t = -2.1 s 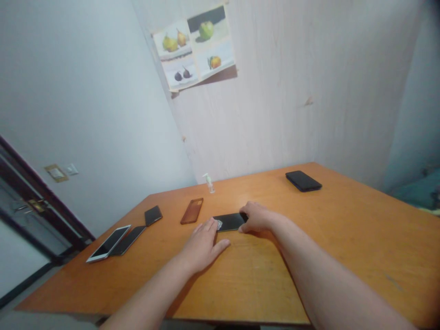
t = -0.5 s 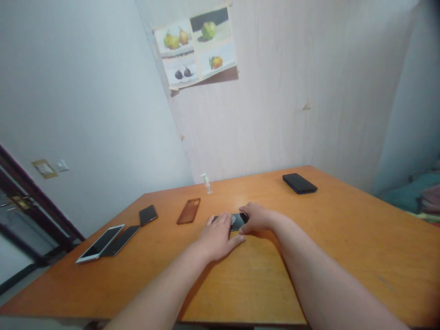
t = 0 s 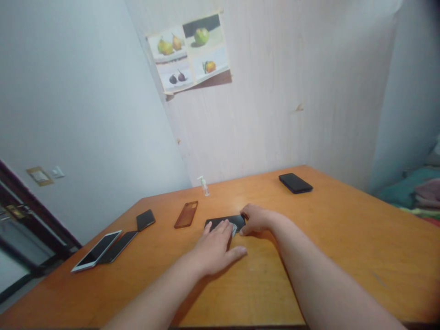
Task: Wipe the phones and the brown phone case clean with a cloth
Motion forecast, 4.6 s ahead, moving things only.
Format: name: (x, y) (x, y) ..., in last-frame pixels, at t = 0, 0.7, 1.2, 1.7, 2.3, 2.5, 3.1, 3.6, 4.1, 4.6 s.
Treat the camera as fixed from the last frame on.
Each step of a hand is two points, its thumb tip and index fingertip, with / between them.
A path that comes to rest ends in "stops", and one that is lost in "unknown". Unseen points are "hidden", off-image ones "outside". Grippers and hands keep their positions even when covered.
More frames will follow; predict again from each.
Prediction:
small gray-white cloth: (233, 229) (238, 223) (239, 228) (239, 222) (217, 230) (237, 223) (214, 226) (221, 222) (237, 219) (210, 221)
left hand: (245, 250)/(236, 228) (249, 242)/(241, 223) (252, 254)/(244, 228) (258, 251)/(249, 226) (231, 255)/(222, 229) (257, 254)/(245, 226) (230, 249)/(219, 225) (237, 245)/(225, 221) (253, 243)/(241, 217) (225, 240)/(214, 220)

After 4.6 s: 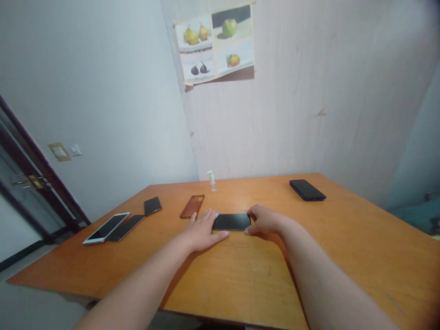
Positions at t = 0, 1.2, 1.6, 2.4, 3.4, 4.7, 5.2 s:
smartphone with teal back: (231, 222) hidden (230, 222) (230, 222) (228, 222) (229, 219) (223, 215)
small gray-white cloth: (216, 215) (240, 224) (227, 228) (215, 220) (206, 219) (221, 219) (222, 212)
left hand: (230, 236)/(220, 214) (257, 266)/(246, 224) (236, 266)/(231, 227) (217, 227)/(218, 222) (207, 222)/(210, 218) (218, 222)/(227, 214) (225, 227)/(234, 217)

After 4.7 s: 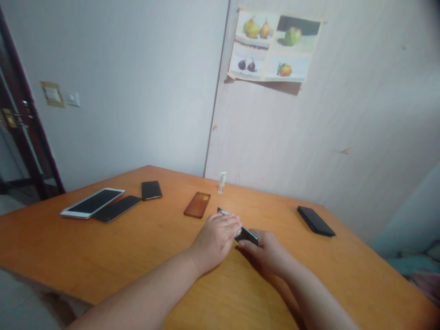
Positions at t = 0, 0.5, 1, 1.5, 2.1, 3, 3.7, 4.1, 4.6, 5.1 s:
smartphone with teal back: (241, 231) (235, 224) (231, 221) (240, 232) (237, 232) (237, 233) (239, 231) (237, 228) (241, 232) (238, 228)
small gray-white cloth: (237, 229) (241, 222) (249, 239) (235, 228) (219, 217) (232, 223) (234, 222) (246, 232) (240, 227) (224, 211)
left hand: (233, 232)/(244, 226) (242, 241)/(253, 232) (246, 248)/(259, 235) (230, 228)/(241, 222) (215, 209)/(216, 206) (228, 225)/(237, 217) (232, 230)/(240, 217) (240, 242)/(250, 227) (234, 235)/(243, 221) (221, 220)/(228, 207)
right hand: (242, 245)/(247, 249) (246, 247)/(241, 242) (245, 247)/(240, 245) (247, 247)/(247, 246) stops

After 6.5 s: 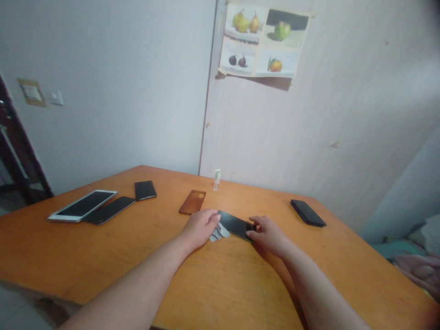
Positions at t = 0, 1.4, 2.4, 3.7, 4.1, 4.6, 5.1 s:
small gray-white cloth: (219, 233) (235, 232) (242, 216) (243, 222) (234, 231) (247, 228) (251, 226)
left hand: (221, 217)/(221, 222) (227, 240)/(228, 218) stops
right hand: (249, 232)/(250, 220) (241, 235)/(240, 239) (238, 226)/(239, 216) (238, 235)/(240, 221) (238, 245)/(236, 227) (248, 240)/(243, 229) (249, 237)/(244, 229)

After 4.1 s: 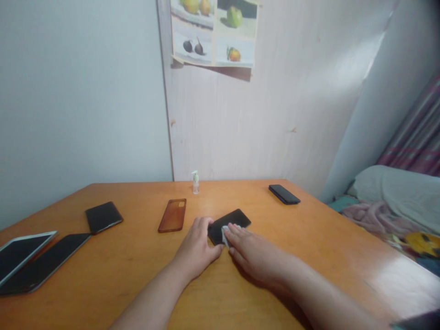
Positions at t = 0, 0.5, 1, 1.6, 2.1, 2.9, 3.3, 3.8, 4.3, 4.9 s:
small gray-white cloth: (225, 234) (237, 226) (241, 223) (226, 228) (221, 225) (218, 225) (230, 220) (234, 226) (245, 220) (247, 208)
left hand: (217, 245)/(215, 226) (219, 245)/(216, 226) (218, 245)/(216, 227) (219, 244)/(216, 226) (218, 244)/(216, 224) (217, 244)/(212, 213) (218, 244)/(213, 214) (218, 245)/(214, 219) (218, 242)/(217, 228) (214, 227)/(214, 234)
right hand: (234, 248)/(227, 230) (242, 240)/(234, 228) (242, 236)/(235, 228) (230, 237)/(225, 227) (228, 231)/(222, 219) (222, 236)/(215, 221) (230, 233)/(228, 217) (235, 237)/(232, 225) (248, 223)/(243, 222) (249, 208)/(245, 206)

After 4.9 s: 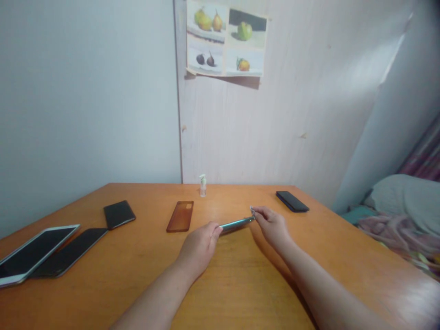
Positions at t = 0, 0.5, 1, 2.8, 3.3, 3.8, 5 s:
smartphone with teal back: (232, 225) (236, 222) (237, 223) hidden hidden (228, 235) (225, 227)
small gray-white cloth: (253, 213) (221, 221) (222, 221) hidden hidden (233, 224) (239, 224)
right hand: (256, 213)/(251, 211) (232, 236)/(221, 223) (233, 236)/(224, 221) unknown

